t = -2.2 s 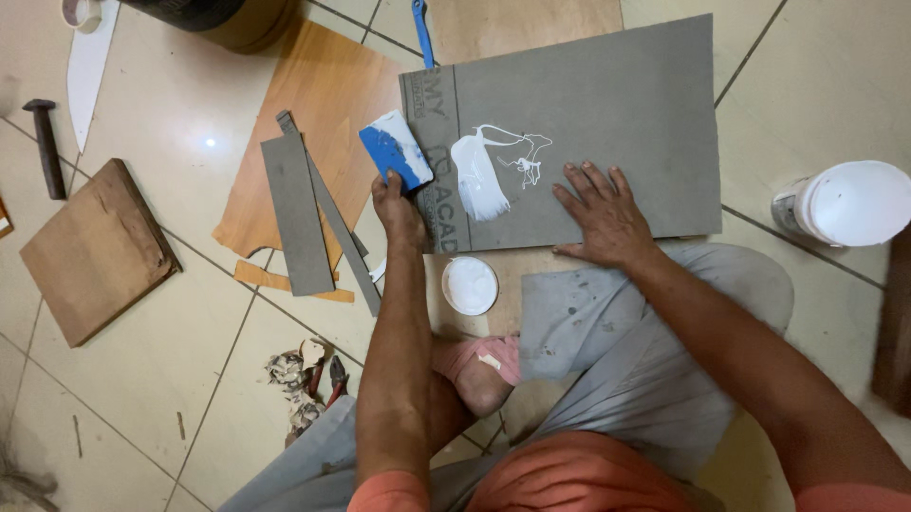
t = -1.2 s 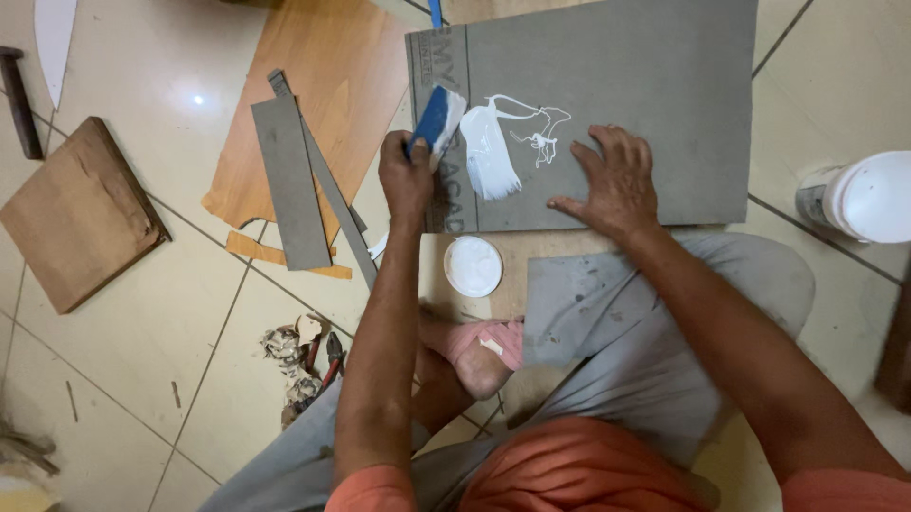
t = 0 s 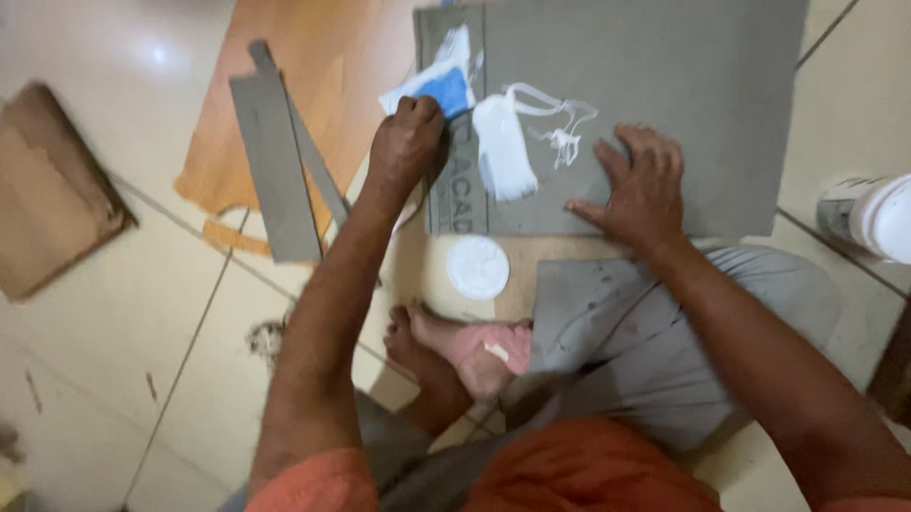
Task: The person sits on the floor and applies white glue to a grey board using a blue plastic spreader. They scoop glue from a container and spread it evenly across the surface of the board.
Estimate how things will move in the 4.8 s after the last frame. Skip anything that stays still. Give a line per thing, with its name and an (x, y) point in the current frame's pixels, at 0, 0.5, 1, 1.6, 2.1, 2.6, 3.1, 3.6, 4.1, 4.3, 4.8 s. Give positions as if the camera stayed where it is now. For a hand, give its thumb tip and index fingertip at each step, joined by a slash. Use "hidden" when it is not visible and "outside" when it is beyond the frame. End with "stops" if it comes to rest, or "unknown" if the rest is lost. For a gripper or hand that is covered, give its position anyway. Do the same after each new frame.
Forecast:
blue plastic spreader: (434, 92) (425, 142) (475, 88) outside (356, 53) (366, 126) (424, 202) (430, 235) (444, 141) (430, 172) (412, 218)
left hand: (435, 130)/(433, 125) (407, 175)/(407, 160) (455, 112)/(451, 97) outside (364, 78)/(357, 77) (380, 145)/(369, 146) (424, 210)/(414, 213) (430, 243)/(418, 239) (449, 145)/(434, 148) (437, 180)/(423, 182) (417, 231)/(406, 240)

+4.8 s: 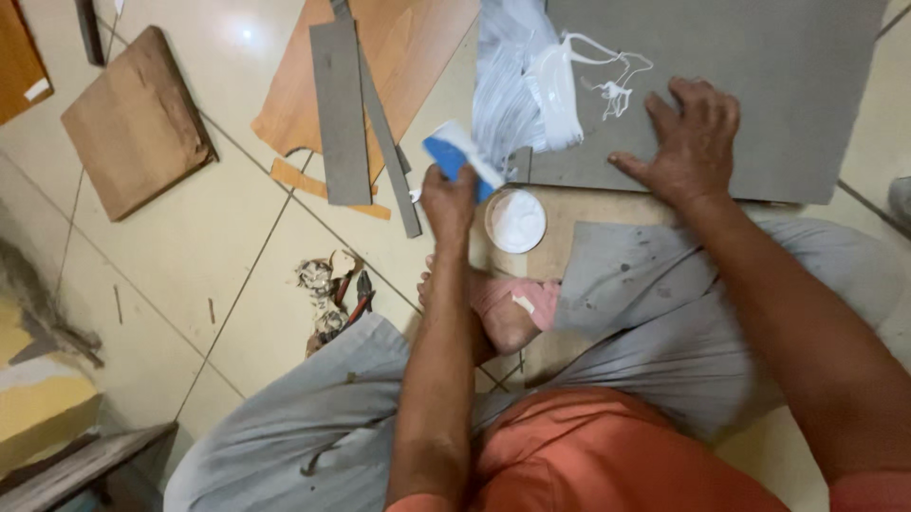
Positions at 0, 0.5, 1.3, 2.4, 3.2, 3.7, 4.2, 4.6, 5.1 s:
blue plastic spreader: (461, 159) (454, 140) outside outside outside outside outside outside outside
left hand: (465, 171)/(454, 181) (456, 155)/(448, 153) (480, 12)/outside outside outside (680, 17)/(687, 8) outside outside outside
right hand: (614, 163)/(654, 109) (613, 162)/(650, 99) (611, 162)/(658, 98) (632, 152)/(657, 107) (611, 157)/(651, 103) (613, 160)/(646, 111) (606, 159)/(645, 106) (608, 157)/(643, 107) (618, 158)/(650, 108)

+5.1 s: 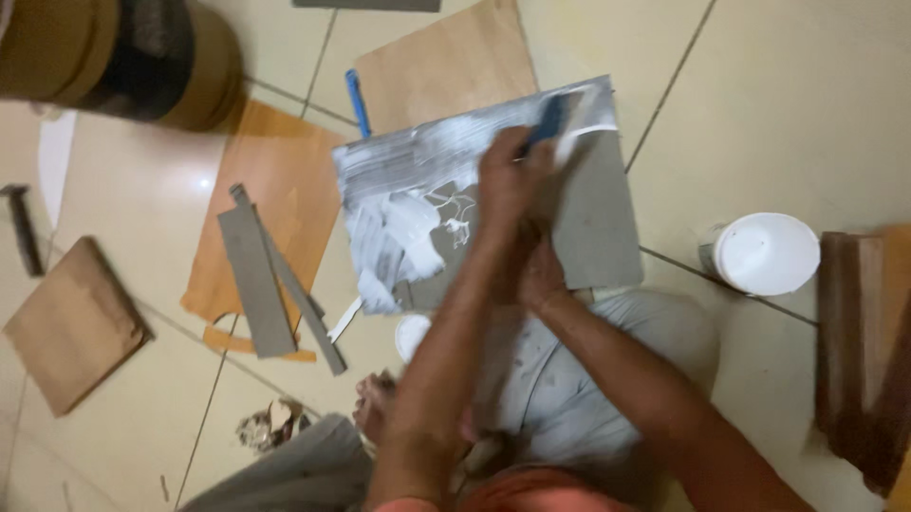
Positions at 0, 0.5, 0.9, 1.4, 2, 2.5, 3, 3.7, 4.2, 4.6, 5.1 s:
blue plastic spreader: (558, 122) (375, 165) (430, 171) (511, 181) (442, 272) (398, 252) (414, 236) (528, 237) (497, 199) (561, 159) (484, 241)
large grey board: (491, 202) (491, 202) (491, 202) (491, 202) (495, 197) (492, 196) (493, 188) (495, 208) (489, 193) (479, 187) (494, 186)
left hand: (543, 147)/(539, 140) (359, 172)/(359, 171) (409, 246)/(413, 245) (503, 202)/(499, 198) (431, 280)/(432, 267) (401, 269)/(395, 269) (414, 241)/(418, 231) (525, 262)/(529, 260) (490, 212)/(495, 208) (541, 176)/(544, 169) (481, 275)/(477, 257)
right hand: (485, 275)/(498, 230) (535, 233)/(555, 198) (548, 234)/(564, 210) (595, 214)/(638, 177) (608, 208)/(625, 191) (608, 205)/(628, 194) (609, 203)/(628, 194) (611, 210)/(622, 198) (605, 209)/(610, 192) (602, 210)/(610, 191) (609, 206)/(612, 189)

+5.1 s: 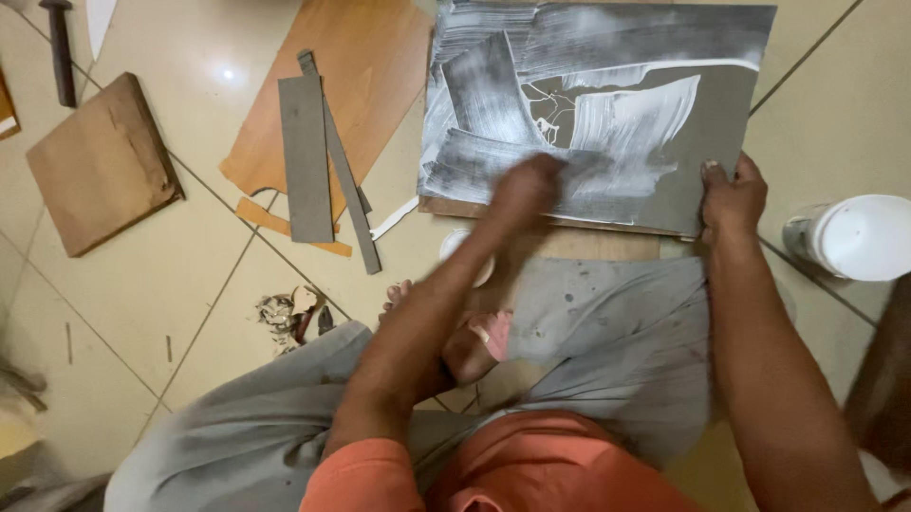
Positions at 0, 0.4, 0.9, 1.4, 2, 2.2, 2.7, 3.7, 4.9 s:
blue plastic spreader: (569, 166) (407, 170) (417, 135) (471, 86) (650, 78) (707, 81) (618, 77) hidden (446, 146)
large grey board: (591, 114) (588, 111) (589, 113) (584, 116) (580, 111) (580, 102) (584, 108) (582, 115) (564, 113)
left hand: (556, 201)/(556, 182) (410, 178)/(402, 178) (417, 142)/(407, 142) (467, 91)/(458, 85) (644, 79)/(639, 66) (702, 78)/(695, 71) (614, 93)/(611, 83) (529, 216)/(541, 208) (443, 160)/(438, 157)
right hand: (709, 161)/(716, 144) (710, 169)/(732, 146) (708, 169)/(755, 140) (703, 172)/(748, 142) (693, 171)/(735, 149) (693, 169)/(733, 147) (692, 162)/(732, 143) (696, 162)/(731, 131) (680, 193)/(719, 161)

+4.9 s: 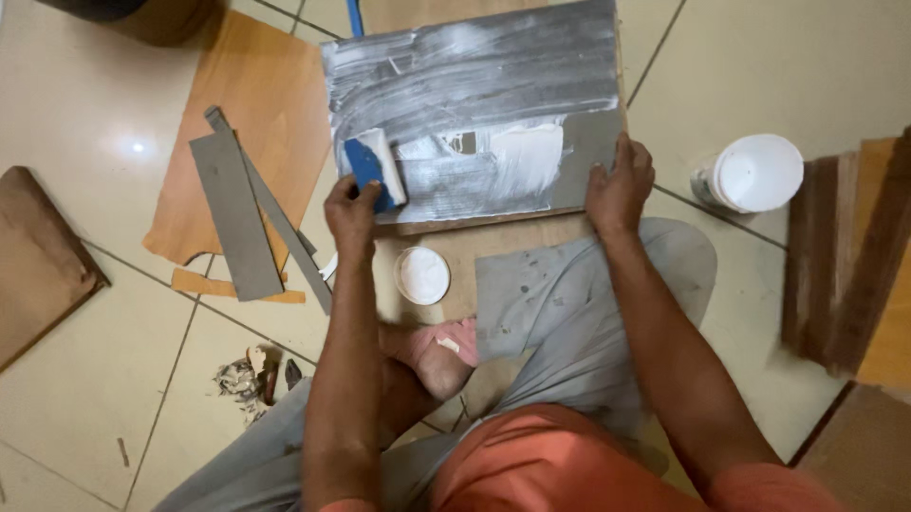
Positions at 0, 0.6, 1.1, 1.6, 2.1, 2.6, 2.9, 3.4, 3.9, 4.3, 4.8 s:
blue plastic spreader: (374, 169) (306, 147) (315, 138) (350, 146) (483, 125) (577, 101) (523, 65) (600, 85) (629, 163) (397, 138) (272, 100)
large grey board: (477, 117) (427, 117) (428, 113) (425, 116) (427, 116) (430, 96) (433, 95) (411, 93) (406, 91) (410, 102) (421, 101)
left hand: (374, 183)/(369, 182) (308, 166)/(307, 161) (319, 158)/(315, 160) (347, 151)/(336, 150) (473, 139)/(469, 139) (565, 103)/(555, 100) (525, 75)/(513, 73) (584, 122)/(587, 111) (621, 183)/(615, 179) (394, 154)/(391, 139) (269, 108)/(262, 101)
right hand: (598, 168)/(623, 133) (544, 191)/(547, 171) (540, 194)/(540, 176) (540, 199)/(536, 175) (538, 192)/(538, 182) (528, 201)/(526, 189) (531, 203)/(523, 194) (501, 203)/(495, 189) (504, 213)/(497, 198) (524, 205)/(523, 193) (530, 215)/(526, 193)

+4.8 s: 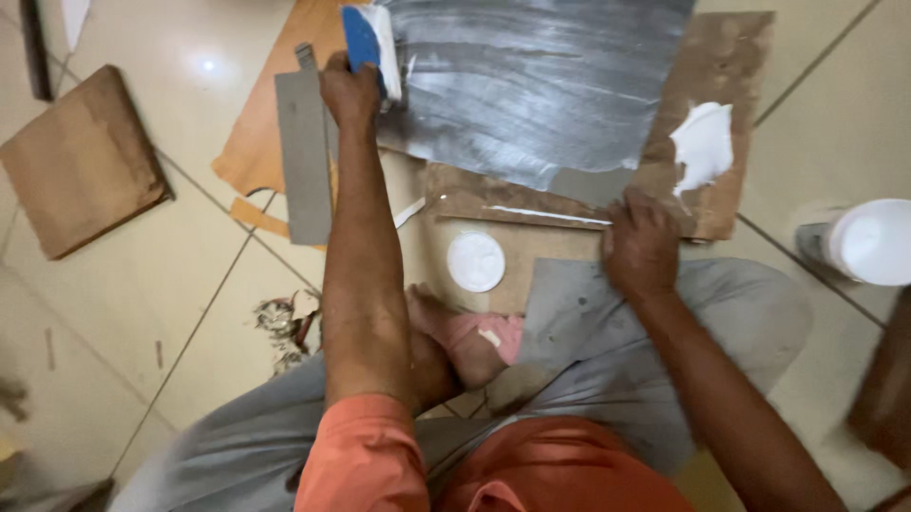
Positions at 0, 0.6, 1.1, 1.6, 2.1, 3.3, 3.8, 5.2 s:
blue plastic spreader: (372, 50) (380, 78) (586, 177) (578, 215) (558, 154) (607, 216) (361, 116) (369, 136)
large grey board: (527, 82) (526, 86) (511, 79) (512, 79) (511, 83) (503, 91) (519, 88) (505, 90)
left hand: (366, 58)/(361, 49) (375, 82)/(371, 74) (576, 202)/(582, 193) (574, 239)/(572, 234) (542, 182)/(541, 173) (599, 231)/(596, 227) (348, 104)/(353, 115) (359, 126)/(365, 129)
right hand: (610, 230)/(613, 205) (609, 228)/(612, 205) (644, 212)/(642, 204) (644, 180)/(633, 171) (652, 175)/(638, 153) (658, 163)/(645, 140) (648, 174)/(659, 147) (651, 124)/(664, 107)

